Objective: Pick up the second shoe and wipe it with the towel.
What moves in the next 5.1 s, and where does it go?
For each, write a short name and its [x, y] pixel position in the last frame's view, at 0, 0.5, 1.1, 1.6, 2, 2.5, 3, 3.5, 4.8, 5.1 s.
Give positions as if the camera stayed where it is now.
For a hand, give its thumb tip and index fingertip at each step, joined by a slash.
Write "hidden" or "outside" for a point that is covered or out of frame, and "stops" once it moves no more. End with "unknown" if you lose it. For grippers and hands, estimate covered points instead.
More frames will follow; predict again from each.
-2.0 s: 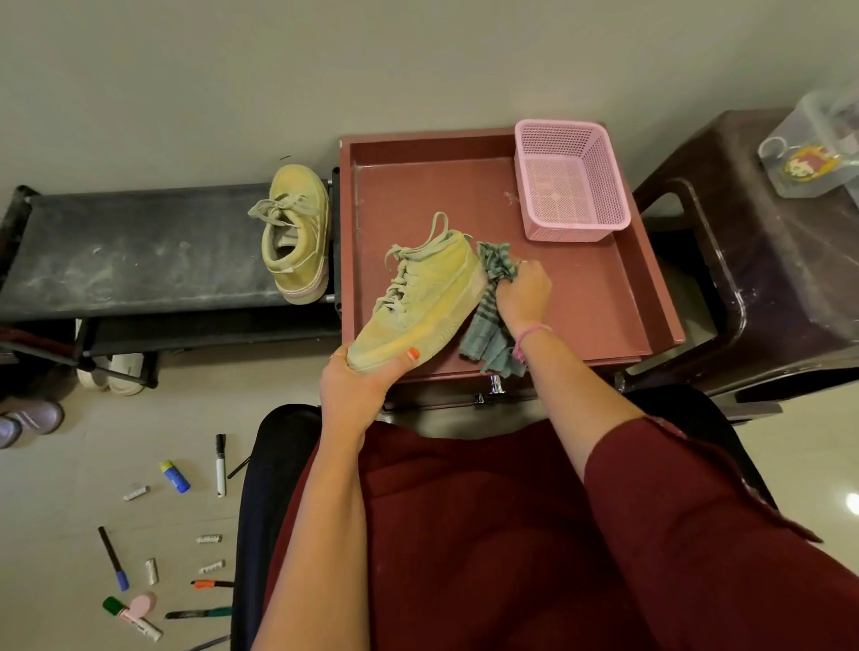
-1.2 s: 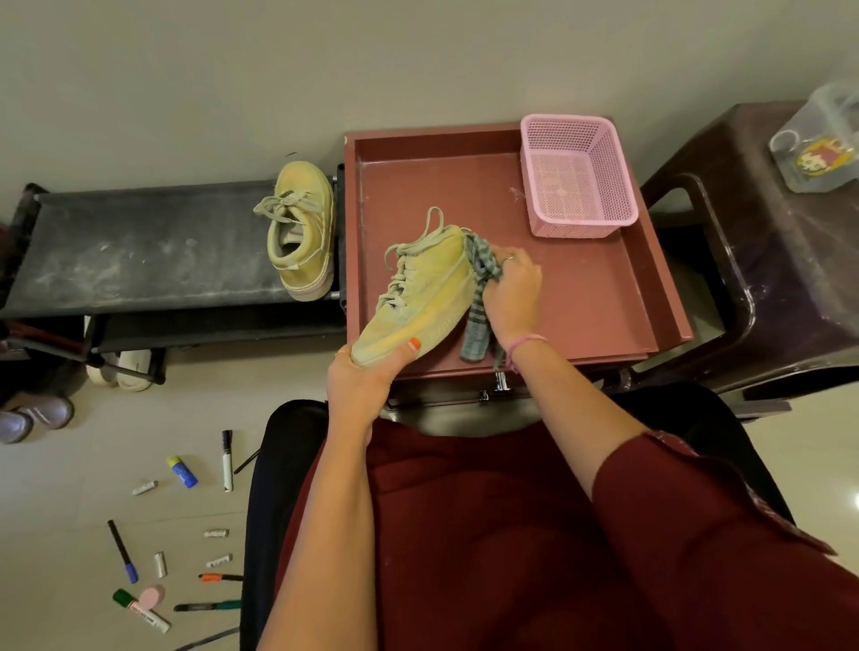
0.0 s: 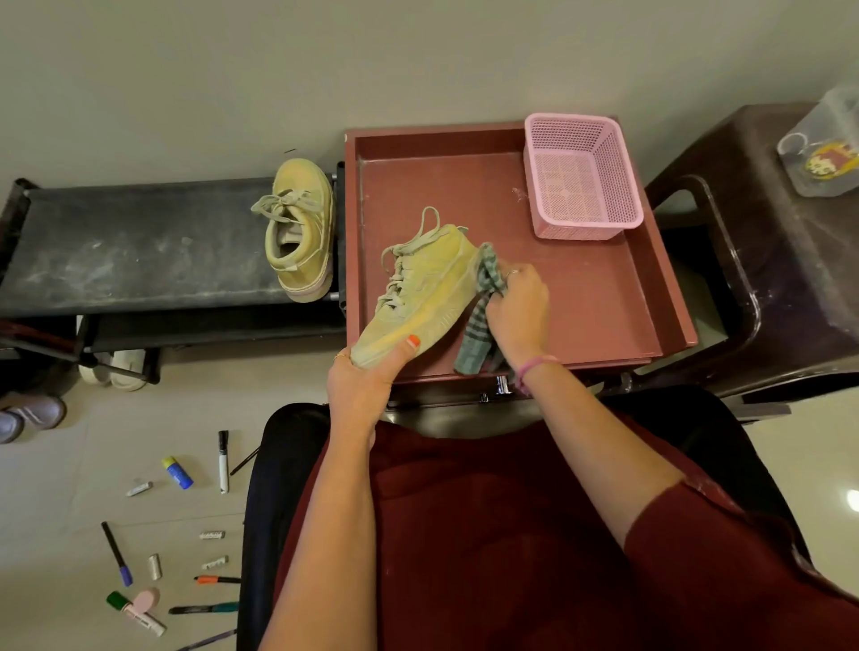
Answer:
yellow sneaker: [421, 294] [423, 302] [415, 314] [425, 285] [418, 299] [422, 297] [423, 291] [425, 294] [489, 272] [499, 278]
green checkered towel: [481, 306] [449, 276] [436, 308] [452, 372] [463, 292] [472, 271] [485, 305] [493, 301] [560, 312] [548, 322]
left hand: [410, 343]/[382, 339] [424, 345]/[392, 337] [422, 346]/[387, 340] [421, 351]/[391, 343] [418, 347]/[385, 340] [421, 343]/[390, 338] [417, 338]/[391, 332] [417, 343]/[385, 336] [421, 311]/[402, 309] [508, 342]/[429, 263]
right hand: [506, 294]/[498, 291] [471, 256]/[451, 234] [451, 284]/[421, 270] [454, 326]/[414, 311] [488, 287]/[475, 272] [496, 252]/[489, 243] [504, 291]/[494, 275] [523, 277]/[512, 276] [558, 256]/[566, 238] [532, 273]/[556, 256]

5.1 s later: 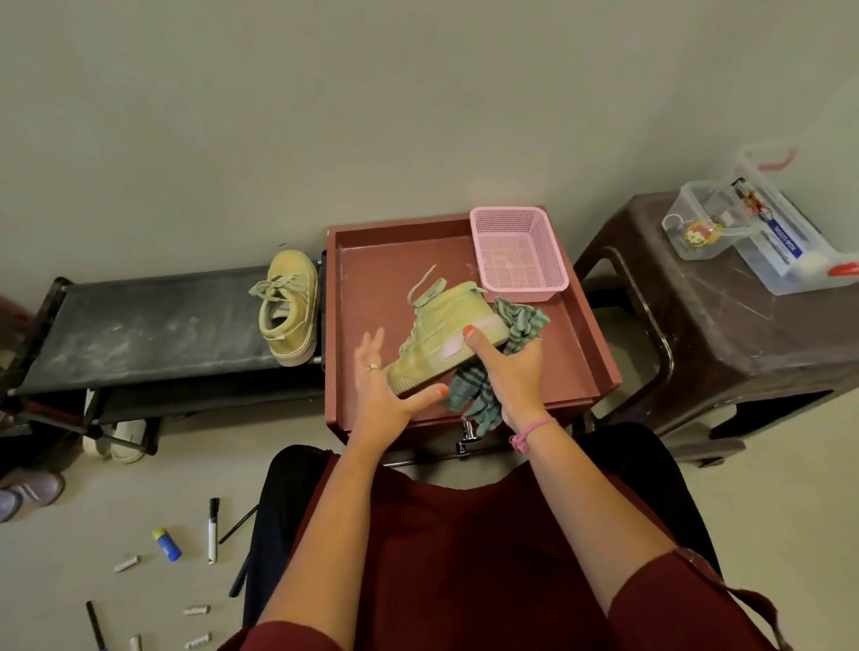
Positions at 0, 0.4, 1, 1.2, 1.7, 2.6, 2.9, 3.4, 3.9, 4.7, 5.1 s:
yellow sneaker: [443, 336] [450, 341] [437, 336] [438, 369] [434, 369] [431, 356] [437, 352] [424, 314] [435, 339] [428, 299] [426, 321]
green checkered towel: [483, 369] [499, 373] [462, 356] [441, 338] [447, 345] [439, 318] [477, 331] [477, 310] [453, 335] [441, 327] [463, 325]
left hand: [451, 385]/[390, 325] [454, 389]/[427, 309] [464, 393]/[437, 312] [464, 407]/[438, 324] [466, 404]/[432, 326] [453, 404]/[422, 319] [447, 407]/[419, 331] [430, 352]/[436, 328] [457, 387]/[438, 326] [445, 366]/[428, 313] [455, 381]/[432, 311]
right hand: [464, 330]/[489, 317] [499, 326]/[496, 322] [481, 365]/[456, 338] [460, 327]/[446, 310] [458, 347]/[444, 324] [454, 332]/[423, 297] [462, 314]/[456, 310] [448, 381]/[420, 364] [466, 358]/[436, 327] [449, 356]/[428, 326] [457, 344]/[447, 317]

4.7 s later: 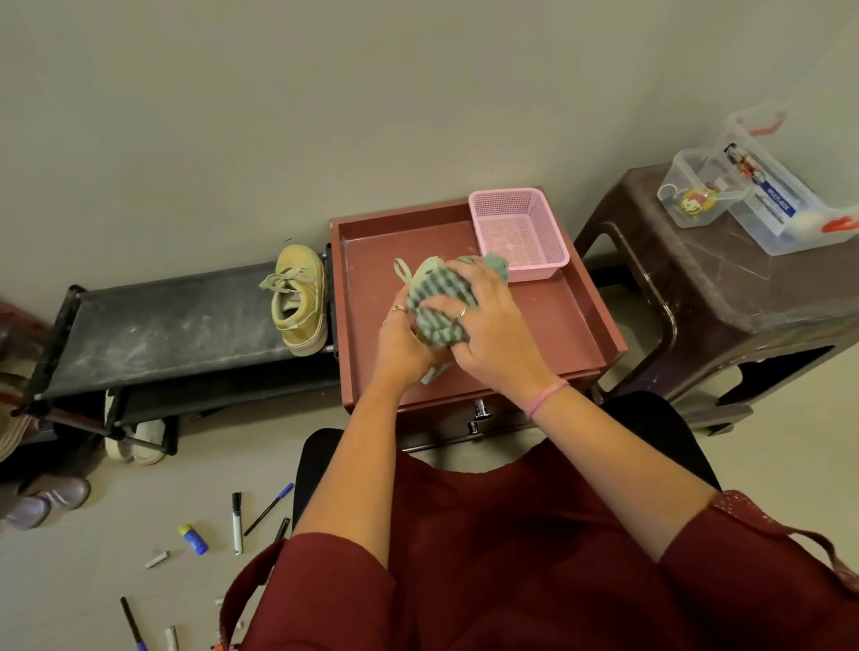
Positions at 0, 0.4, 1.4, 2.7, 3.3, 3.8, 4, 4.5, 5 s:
yellow sneaker: [427, 279] [426, 300] [388, 330] [359, 362] [350, 334] [360, 332] [358, 326] [363, 349] [356, 339]
green checkered towel: [442, 302] [462, 300] [418, 298] [392, 336] [391, 335] [396, 333] [390, 331] [396, 335] [394, 341]
left hand: [446, 342]/[428, 292] [458, 356]/[431, 290] [430, 354]/[338, 290] [394, 388]/[344, 327] [394, 379]/[350, 319] [391, 369]/[355, 318] [396, 378]/[359, 324] [407, 399]/[366, 327] [403, 399]/[360, 328]
right hand: [450, 329]/[428, 303] [458, 319]/[447, 293] [411, 314]/[407, 303] [371, 373]/[361, 339] [381, 386]/[367, 352] [377, 392]/[356, 360] [380, 379]/[356, 355] [390, 379]/[369, 347] [386, 396]/[371, 349]

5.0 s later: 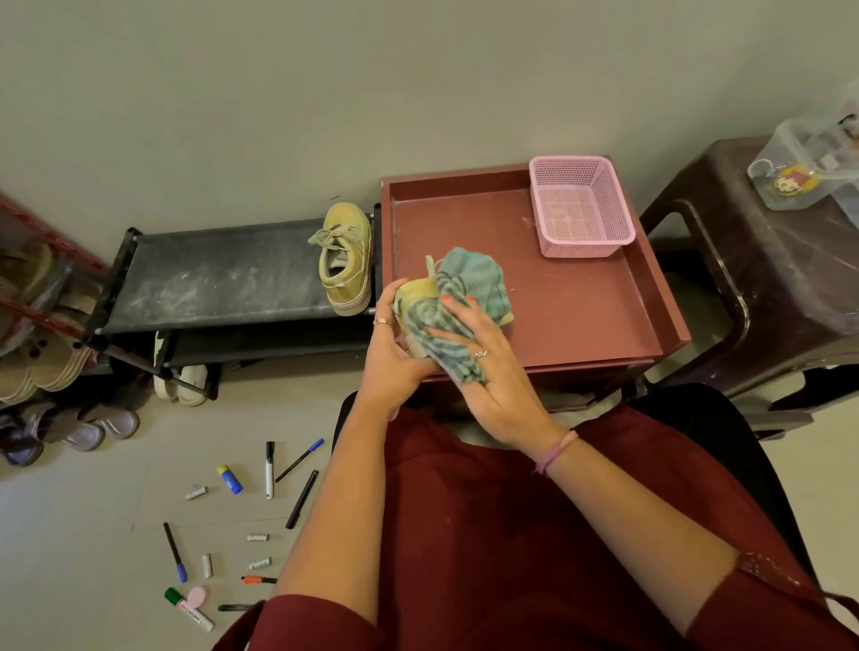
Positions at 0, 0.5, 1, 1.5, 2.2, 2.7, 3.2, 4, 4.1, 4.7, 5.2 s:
yellow sneaker: [416, 298] [426, 291] [423, 312] [426, 311] [449, 312] [442, 317] [426, 321] [422, 335] [431, 339] [424, 335] [409, 325]
green checkered towel: [459, 302] [464, 306] [475, 305] [474, 304] [471, 273] [483, 294] [478, 306] [462, 305] [473, 305] [471, 317] [456, 320]
left hand: [460, 363]/[420, 288] [464, 347]/[423, 280] [461, 356]/[414, 288] [462, 348]/[421, 281] [476, 359]/[436, 282] [471, 360]/[428, 287] [459, 365]/[409, 298] [446, 389]/[413, 314] [445, 392]/[413, 317] [450, 388]/[409, 319] [442, 372]/[391, 315]
right hand: [445, 358]/[436, 308] [454, 354]/[445, 306] [466, 341]/[470, 292] [458, 337]/[458, 292] [465, 290]/[463, 258] [473, 315]/[477, 275] [474, 338]/[479, 297] [456, 345]/[454, 300] [464, 330]/[462, 292] [468, 357]/[464, 317] [446, 371]/[443, 325]

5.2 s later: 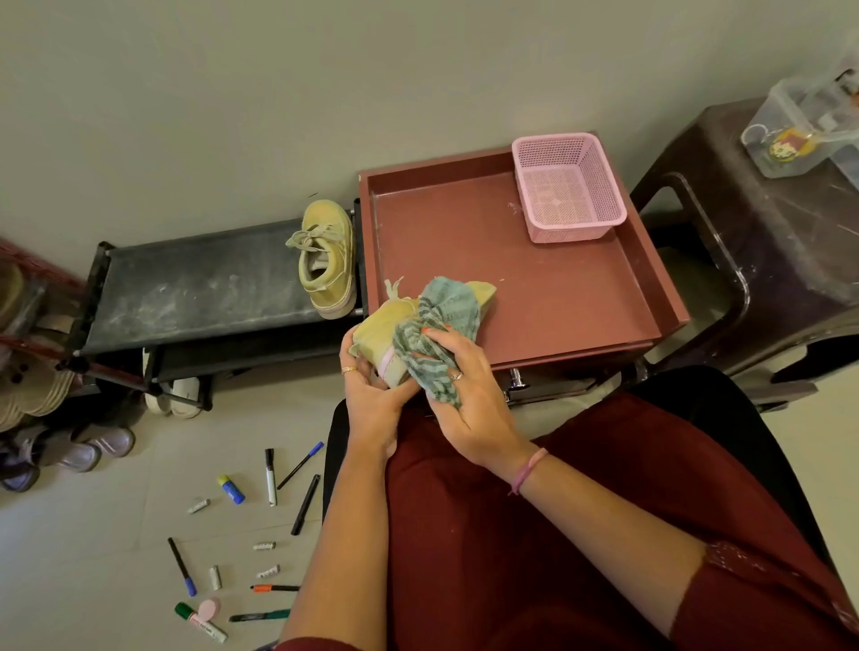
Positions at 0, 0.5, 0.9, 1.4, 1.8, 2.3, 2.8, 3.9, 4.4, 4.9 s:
yellow sneaker: [391, 336] [416, 339] [403, 345] [419, 346] [422, 345] [413, 342] [419, 346] [448, 349] [420, 343] [387, 333]
green checkered towel: [438, 330] [494, 295] [458, 330] [459, 292] [461, 306] [458, 310] [466, 295] [556, 330] [552, 323] [492, 243]
left hand: [429, 383]/[372, 327] [429, 386]/[371, 332] [436, 401]/[386, 333] [436, 401]/[396, 330] [443, 401]/[402, 331] [440, 400]/[399, 329] [445, 399]/[398, 328] [447, 367]/[406, 360] [415, 406]/[367, 398] [359, 411]/[307, 402]
right hand: [431, 384]/[425, 336] [490, 314]/[488, 292] [445, 376]/[441, 328] [443, 316]/[440, 288] [451, 340]/[450, 299] [440, 358]/[442, 305] [446, 317]/[452, 301] [563, 311]/[548, 312] [552, 313]/[539, 314] [483, 258]/[478, 229]

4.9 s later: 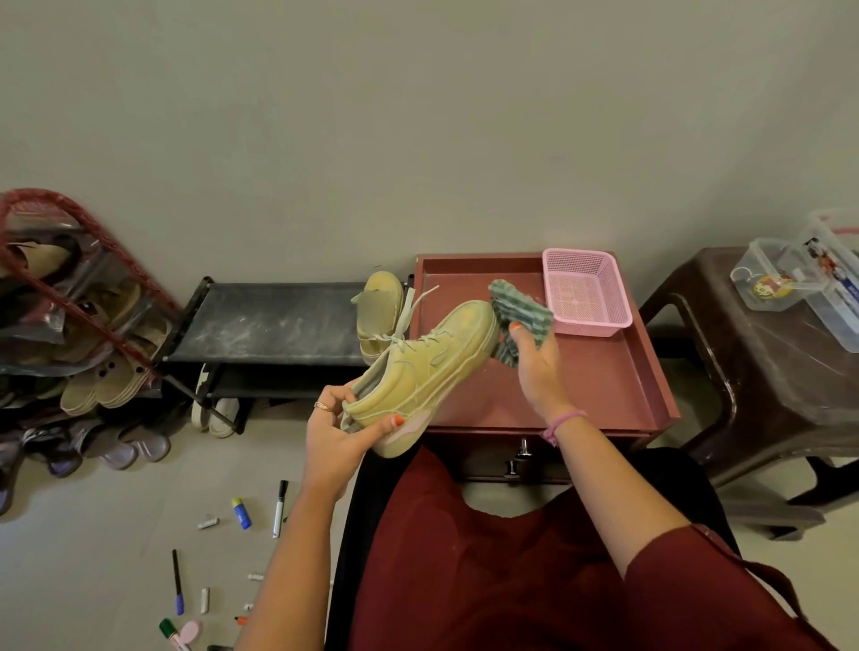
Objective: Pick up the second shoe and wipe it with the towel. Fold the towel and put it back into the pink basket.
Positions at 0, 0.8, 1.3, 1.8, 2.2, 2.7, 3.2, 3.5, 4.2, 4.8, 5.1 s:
yellow sneaker: [427, 372] [435, 378] [439, 363] [437, 361] [456, 371] [453, 376] [434, 363] [404, 351] [314, 331] [318, 304] [332, 294]
green checkered towel: [515, 319] [505, 302] [522, 327] [516, 329] [509, 290] [525, 319] [495, 334] [500, 355] [496, 321] [470, 330] [477, 326]
left hand: [395, 427]/[359, 412] [417, 427]/[382, 414] [421, 413]/[382, 400] [425, 411]/[384, 401] [436, 419]/[398, 409] [440, 419]/[401, 414] [422, 407]/[382, 406] [389, 397]/[351, 398] [325, 360]/[295, 359] [328, 323]/[303, 317] [344, 317]/[321, 313]
right hand: [507, 329]/[507, 308] [502, 343]/[497, 313] [506, 370]/[519, 316] [486, 363]/[493, 317] [514, 304]/[512, 284] [514, 357]/[532, 320] [495, 369]/[495, 338] [523, 348]/[526, 363] [523, 312]/[507, 313] [502, 312]/[486, 310] [507, 309]/[492, 307]

